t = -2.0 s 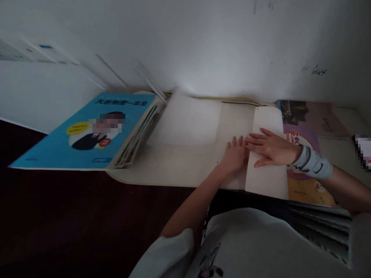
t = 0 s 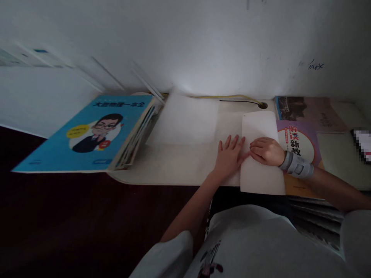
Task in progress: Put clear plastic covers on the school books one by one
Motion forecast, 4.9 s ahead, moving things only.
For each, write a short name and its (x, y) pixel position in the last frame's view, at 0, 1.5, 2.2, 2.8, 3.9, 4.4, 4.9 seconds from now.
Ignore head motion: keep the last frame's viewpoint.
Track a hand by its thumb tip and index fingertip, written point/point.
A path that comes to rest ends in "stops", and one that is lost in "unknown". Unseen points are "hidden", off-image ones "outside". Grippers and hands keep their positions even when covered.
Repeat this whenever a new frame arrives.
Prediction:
clear plastic book cover: (234, 139) (228, 148) (226, 144) stops
left hand: (246, 153)/(244, 139) (238, 174)/(241, 158) (237, 172)/(238, 159) (228, 185)/(230, 179) (239, 168)/(233, 152) stops
right hand: (249, 152)/(251, 153) (257, 183)/(252, 177) (258, 184)/(251, 178) (258, 183)/(252, 177) (260, 182)/(255, 176) (260, 181)/(257, 174) (256, 181)/(250, 176)

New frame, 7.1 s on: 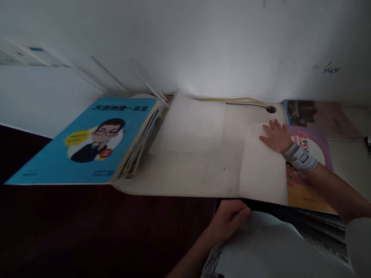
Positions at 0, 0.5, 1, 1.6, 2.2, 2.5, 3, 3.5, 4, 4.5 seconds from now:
clear plastic book cover: (234, 151) (234, 151) (240, 153) (241, 153) (241, 151) (239, 152) (239, 151) (238, 152) (237, 155) (237, 156)
left hand: (249, 205)/(253, 211) (255, 196)/(260, 202) (254, 194)/(242, 180) (248, 178)/(243, 171) (245, 179)/(245, 171) (245, 180)/(245, 173) (248, 187)/(247, 179) (246, 191)/(245, 181) (257, 186)/(255, 181) (257, 190)/(254, 179)
right hand: (260, 136)/(263, 127) (259, 124)/(265, 119) (271, 121)/(275, 118) (269, 127)/(272, 122) (267, 126)/(268, 124) (270, 123)/(272, 121) (271, 123)/(272, 119) (271, 124)/(273, 118) (268, 121)/(272, 120) (269, 121)/(272, 119)

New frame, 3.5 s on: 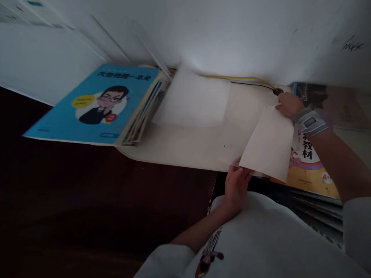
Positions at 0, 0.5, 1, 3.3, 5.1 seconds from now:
left hand: (243, 166)/(243, 158) (255, 162)/(253, 159) (254, 166)/(252, 157) (251, 166)/(249, 159) (255, 167)/(256, 162)
right hand: (276, 107)/(278, 102) (273, 104)/(277, 103) (274, 104)/(277, 103) (277, 104)/(278, 102) (270, 96)/(272, 98)

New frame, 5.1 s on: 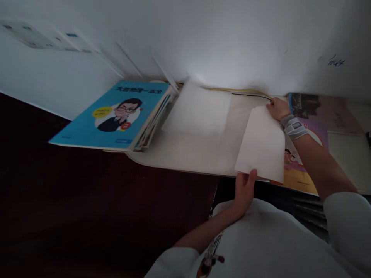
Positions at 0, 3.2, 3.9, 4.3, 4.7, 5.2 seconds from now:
purple and orange textbook: (282, 150) (282, 149) (274, 146) (273, 162) (269, 168) (276, 160)
clear plastic book cover: (238, 137) (298, 142) (285, 135) (250, 212) (251, 218) (259, 198)
left hand: (254, 170)/(255, 165) (284, 116)/(272, 92) (247, 133)/(244, 134) (233, 153)/(239, 149) (227, 169)/(235, 163) (233, 150)/(239, 147)
right hand: (267, 105)/(269, 106) (360, 152)/(324, 134) (312, 165)/(313, 150) (308, 195)/(304, 182) (302, 213)/(297, 195) (315, 194)/(307, 178)

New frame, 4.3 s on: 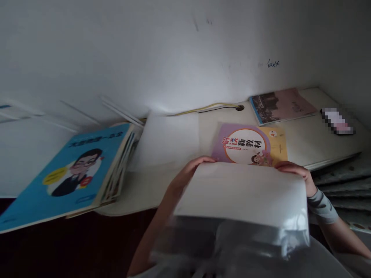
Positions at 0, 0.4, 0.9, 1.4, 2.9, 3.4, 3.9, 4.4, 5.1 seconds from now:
purple and orange textbook: (248, 164) (247, 170) (247, 161) (245, 148) hidden hidden (245, 146) (250, 148) (245, 152)
clear plastic book cover: (238, 220) (241, 226) (241, 204) (249, 137) (250, 138) (244, 137) (251, 136) (252, 138) (245, 148)
left hand: (209, 169)/(215, 163) (209, 186)/(216, 177) (206, 167)/(214, 161) (216, 140)/(212, 135) (309, 165)/(306, 162) (309, 167)/(304, 169) (282, 154)/(299, 149) (236, 141)/(230, 124) (210, 153)/(202, 142)
right hand: (285, 182)/(279, 172) (287, 201)/(276, 187) (286, 180)/(276, 168) (283, 146)/(279, 149) unknown

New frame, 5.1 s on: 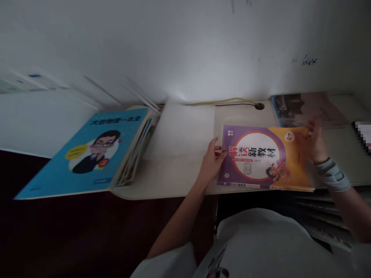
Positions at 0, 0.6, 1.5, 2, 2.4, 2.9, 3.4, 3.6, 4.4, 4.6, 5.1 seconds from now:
purple and orange textbook: (262, 157) (264, 157) (261, 158) (261, 157) (259, 160) (261, 164) (261, 169) (261, 169) (263, 169) stops
clear plastic book cover: (262, 152) (264, 154) (261, 156) (261, 155) (259, 157) (261, 160) (261, 165) (261, 165) (263, 165) (264, 164) (265, 167)
left hand: (225, 151)/(218, 138) (252, 159)/(243, 141) (244, 158)/(237, 142) (242, 145)/(236, 133) (231, 132)/(229, 133) (228, 134)/(226, 136) (228, 139)/(226, 142) (227, 139)/(227, 141) (222, 137)/(220, 128) (218, 133)/(213, 124) (221, 146)/(221, 142)
right hand: (296, 132)/(309, 115) (277, 156)/(282, 136) (279, 176)/(279, 152) (280, 149)/(284, 134) (291, 131)/(293, 126) (291, 133)/(294, 135) (291, 137)/(292, 139) (290, 136)/(290, 138) (298, 131)/(300, 126) (307, 126)/(313, 117) (311, 134)/(309, 134)

